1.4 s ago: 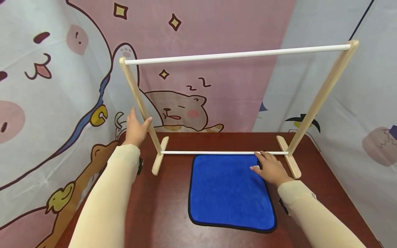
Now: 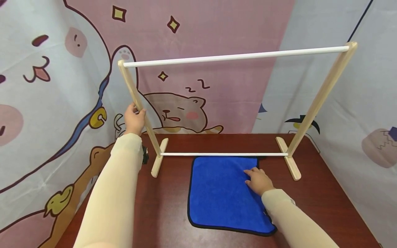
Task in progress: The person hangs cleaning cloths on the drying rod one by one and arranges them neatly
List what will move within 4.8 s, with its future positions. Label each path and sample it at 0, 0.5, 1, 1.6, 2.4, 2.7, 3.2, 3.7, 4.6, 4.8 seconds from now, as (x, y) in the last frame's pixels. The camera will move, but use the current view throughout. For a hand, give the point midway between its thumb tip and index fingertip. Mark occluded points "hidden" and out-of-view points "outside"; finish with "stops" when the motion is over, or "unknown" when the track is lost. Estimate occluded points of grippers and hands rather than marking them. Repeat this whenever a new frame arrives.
blue cleaning cloth with black trim: (230, 194) (228, 194) (225, 190) (223, 180) (234, 157) (231, 146) (236, 135) (239, 122) (255, 97) (258, 91)
right hand: (250, 178) (250, 180) (245, 166) (239, 151) (244, 128) (246, 119) (254, 100) (260, 79) (283, 43) (286, 33)

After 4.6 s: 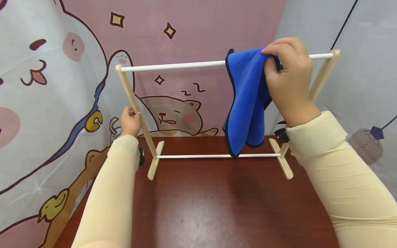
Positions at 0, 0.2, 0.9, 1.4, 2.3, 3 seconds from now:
blue cleaning cloth with black trim: (248, 100) (250, 94) (253, 86) (252, 87) (252, 91) (247, 93)
left hand: (141, 110) (141, 110) (159, 123) (202, 130) (230, 133) (199, 102)
right hand: (273, 50) (275, 41) (278, 32) (276, 33) (279, 40) (290, 39)

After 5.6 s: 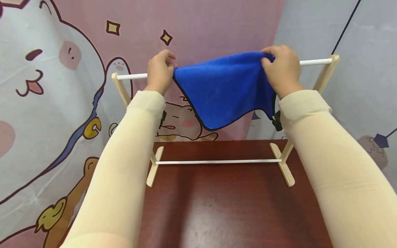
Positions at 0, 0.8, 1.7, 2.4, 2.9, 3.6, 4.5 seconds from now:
left hand: (178, 59) (183, 70) (174, 52) (170, 67) (180, 89) (183, 95) (180, 88)
right hand: (268, 52) (275, 59) (271, 47) (286, 60) (286, 74) (283, 75) (281, 83)

